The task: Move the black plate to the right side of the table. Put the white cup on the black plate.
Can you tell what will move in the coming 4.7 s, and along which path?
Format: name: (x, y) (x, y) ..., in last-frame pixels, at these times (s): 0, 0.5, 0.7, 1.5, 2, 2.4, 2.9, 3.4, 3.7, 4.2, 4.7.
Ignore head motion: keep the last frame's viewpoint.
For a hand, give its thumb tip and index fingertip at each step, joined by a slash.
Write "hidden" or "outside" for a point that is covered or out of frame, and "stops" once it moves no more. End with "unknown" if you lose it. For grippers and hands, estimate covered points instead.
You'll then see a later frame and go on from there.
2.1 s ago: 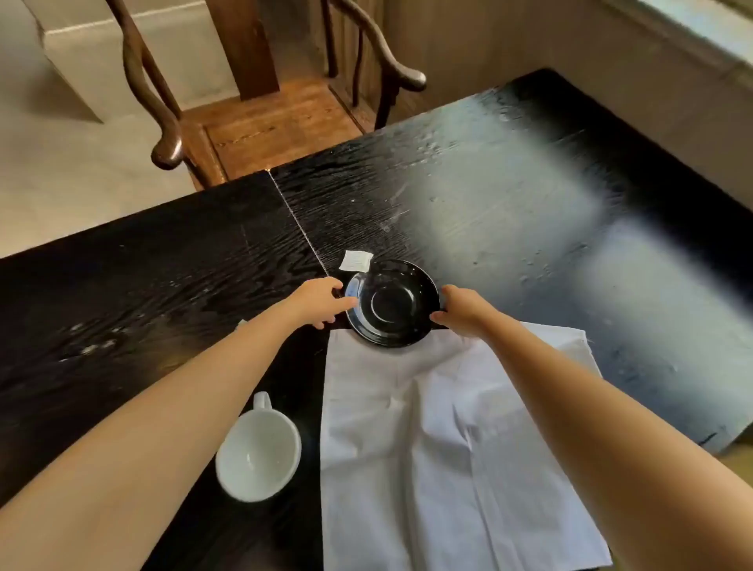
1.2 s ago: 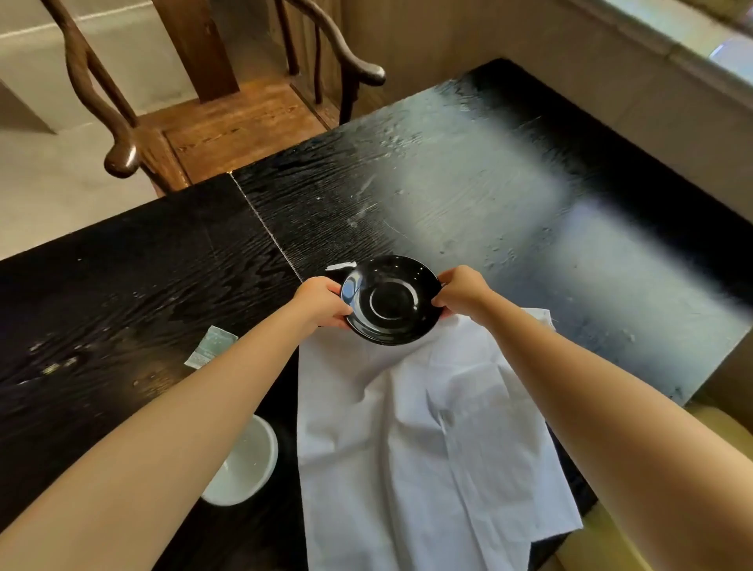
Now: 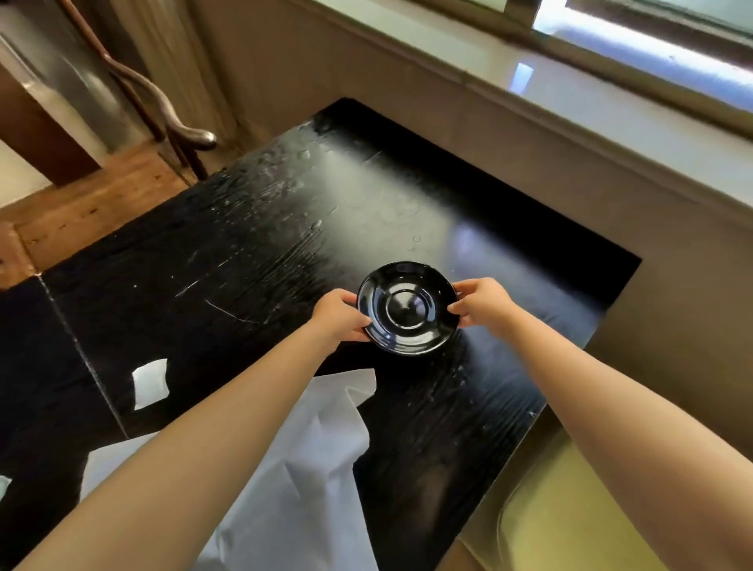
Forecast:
black plate: (408, 308) (476, 336) (487, 346) stops
white cup: outside outside outside outside outside outside outside outside outside (133, 457) (411, 352)
left hand: (367, 326)/(367, 308) (445, 359)/(437, 341) (458, 373)/(449, 355) (367, 332)/(357, 335) (89, 450)/(97, 441) outside outside outside outside (125, 529)/(117, 426) (391, 406)/(389, 323)
right hand: (456, 312)/(442, 296) (520, 332)/(502, 312) (529, 338)/(513, 317) (480, 316)/(477, 300) (235, 411)/(250, 403) (27, 537)/(50, 511) outside outside (25, 517)/outside (194, 401)/(177, 403) (459, 324)/(446, 311)

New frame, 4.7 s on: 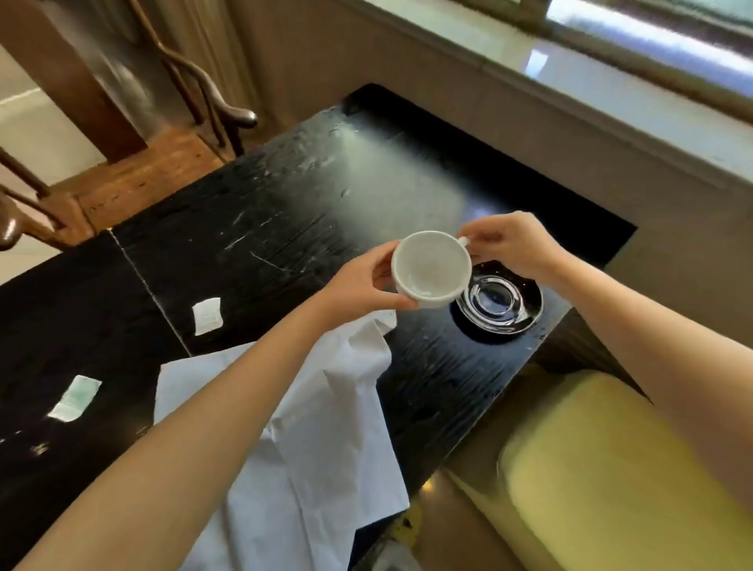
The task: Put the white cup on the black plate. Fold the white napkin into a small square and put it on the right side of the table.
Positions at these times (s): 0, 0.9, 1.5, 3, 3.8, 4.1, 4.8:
white cup: (431, 268) (501, 290) (504, 285) stops
white cloth napkin: (288, 447) (288, 447) (288, 447) (271, 470) (216, 486) (262, 452) (236, 144)
left hand: (414, 308)/(413, 249) (491, 317)/(493, 274) (496, 308)/(502, 266) outside/(240, 499) (241, 562)/(254, 523) (29, 539)/(34, 549) outside
right hand: (469, 252)/(458, 243) (530, 276)/(525, 272) (534, 267)/(525, 263) (324, 570)/(332, 473) (298, 491)/(298, 465) (338, 369)/(327, 384) outside

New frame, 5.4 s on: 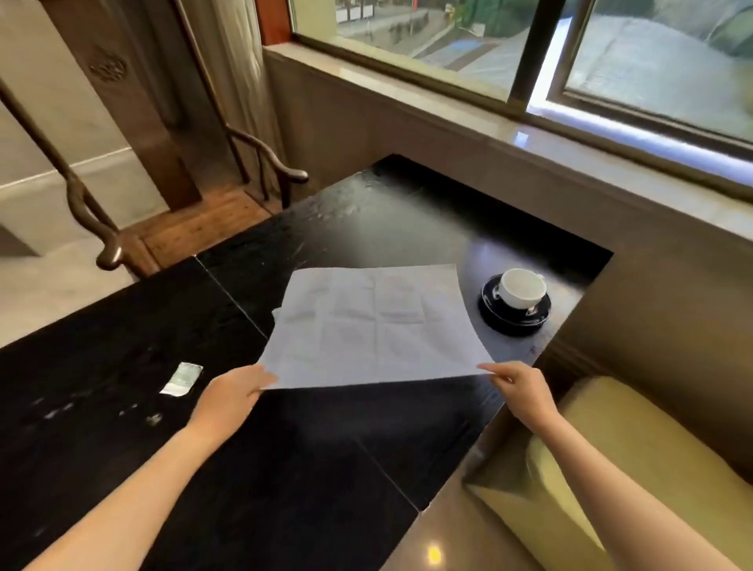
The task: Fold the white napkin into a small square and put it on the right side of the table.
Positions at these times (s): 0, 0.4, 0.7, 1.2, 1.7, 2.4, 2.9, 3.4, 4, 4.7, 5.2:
white cloth napkin: (374, 324) (376, 369) (374, 371) (370, 334) (370, 321) (374, 326) (373, 325) (373, 324) (392, 373) (390, 385) (394, 385)
left hand: (253, 391)/(271, 376) (264, 470)/(281, 451) (266, 467)/(278, 454) (258, 331)/(263, 331) (278, 285)/(283, 289) (341, 293)/(337, 283) (329, 311)/(314, 295) (295, 375)/(310, 344) (278, 446)/(306, 420) (345, 405)/(327, 379) (335, 414)/(309, 385)
right hand: (490, 376)/(479, 367) (486, 442)/(476, 435) (490, 443)/(481, 438) (472, 319)/(468, 326) (446, 271)/(446, 279) (358, 294)/(358, 283) (397, 307)/(401, 289) (407, 360)/(397, 345) (458, 427)/(435, 391) (392, 399)/(390, 372) (466, 405)/(452, 377)

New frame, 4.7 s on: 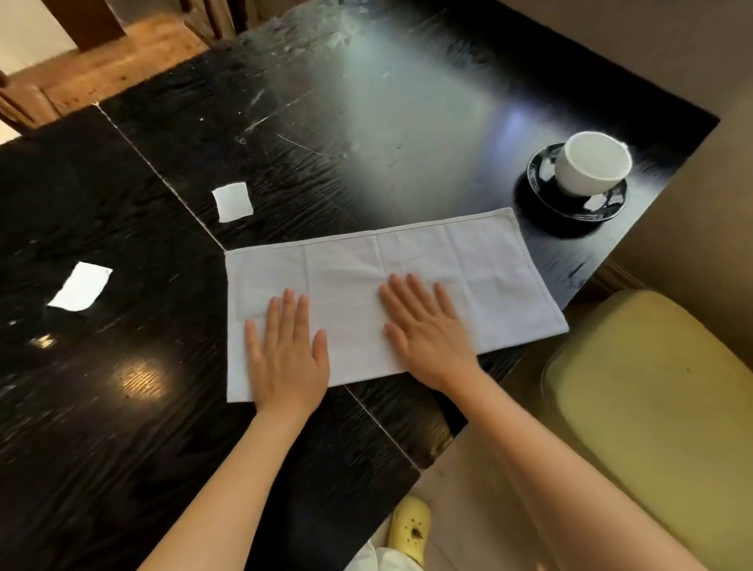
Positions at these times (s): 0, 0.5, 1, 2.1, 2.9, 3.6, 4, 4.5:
white cloth napkin: (386, 301) (391, 302) (392, 301) (381, 265) (378, 261) (386, 262) (383, 260) (382, 256)
left hand: (320, 328)/(294, 291) (305, 341)/(267, 299) (234, 395)/(252, 356) (228, 234)/(233, 267) (239, 230)/(236, 257) (338, 263)/(321, 234) (314, 272)/(285, 232) (250, 289)/(281, 257)
right hand: (389, 321)/(387, 282) (494, 332)/(476, 292) (550, 329)/(524, 308) (518, 211)/(528, 227) (507, 209)/(521, 228) (355, 262)/(353, 232) (458, 250)/(450, 218) (518, 267)/(495, 235)

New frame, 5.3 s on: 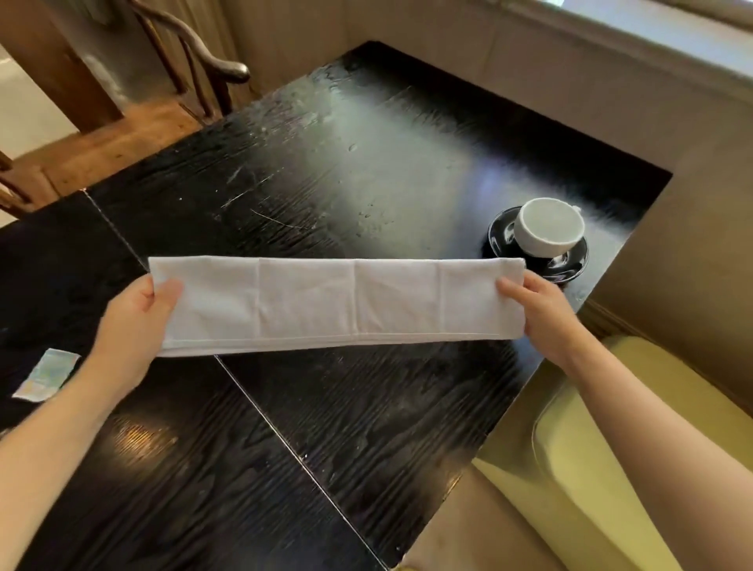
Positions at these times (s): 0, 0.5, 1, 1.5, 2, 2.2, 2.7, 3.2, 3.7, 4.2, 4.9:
white cloth napkin: (341, 301) (353, 343) (363, 347) (364, 349) (346, 351) (324, 356) (324, 354) (325, 355) (323, 355) (328, 355) (322, 355)
left hand: (177, 278)/(192, 274) (201, 336)/(206, 362) (212, 339)/(215, 366) (215, 369)/(195, 351) (373, 352)/(362, 311) (353, 343)/(345, 307) (346, 347)/(338, 311) (360, 357)/(355, 324) (354, 346)/(354, 318) (378, 345)/(371, 310) (273, 349)/(234, 317)
right hand: (495, 283)/(486, 276) (498, 294)/(506, 304) (506, 296)/(516, 317) (484, 325)/(487, 310) (445, 325)/(449, 292) (395, 357)/(388, 315) (386, 354)/(390, 315) (381, 357)/(382, 319) (379, 349)/(380, 312) (403, 339)/(411, 300) (374, 356)/(376, 310)

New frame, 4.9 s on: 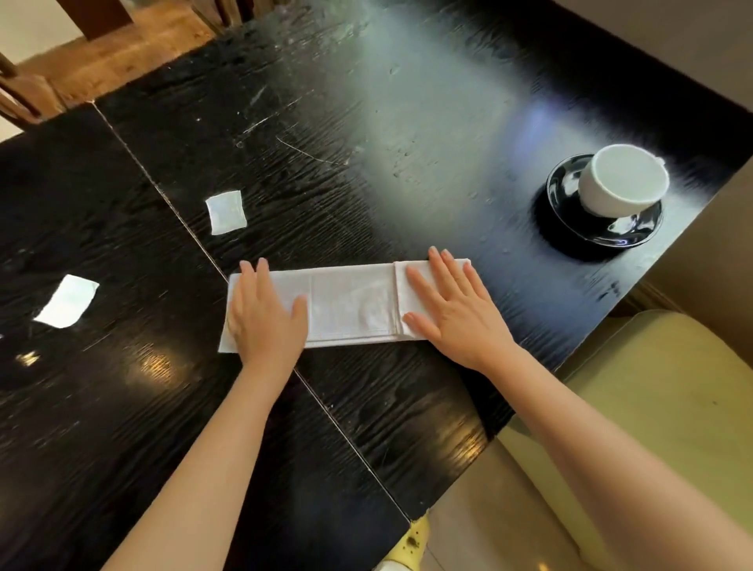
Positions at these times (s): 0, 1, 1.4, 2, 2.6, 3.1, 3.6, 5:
white cloth napkin: (351, 305) (397, 322) (403, 332) (402, 349) (400, 348) (399, 348) (399, 348) (402, 340)
left hand: (299, 295)/(258, 258) (352, 303)/(347, 265) (409, 338)/(391, 299) (400, 362)/(377, 332) (376, 317)/(351, 282) (351, 330)/(315, 292) (362, 320)/(332, 285) (351, 307)/(349, 303)
right hand: (407, 311)/(412, 262) (412, 340)/(429, 292) (412, 344)/(432, 297) (400, 322)/(383, 285) (399, 324)/(384, 289) (398, 324)/(384, 287) (400, 324)/(384, 287) (393, 365)/(402, 316)

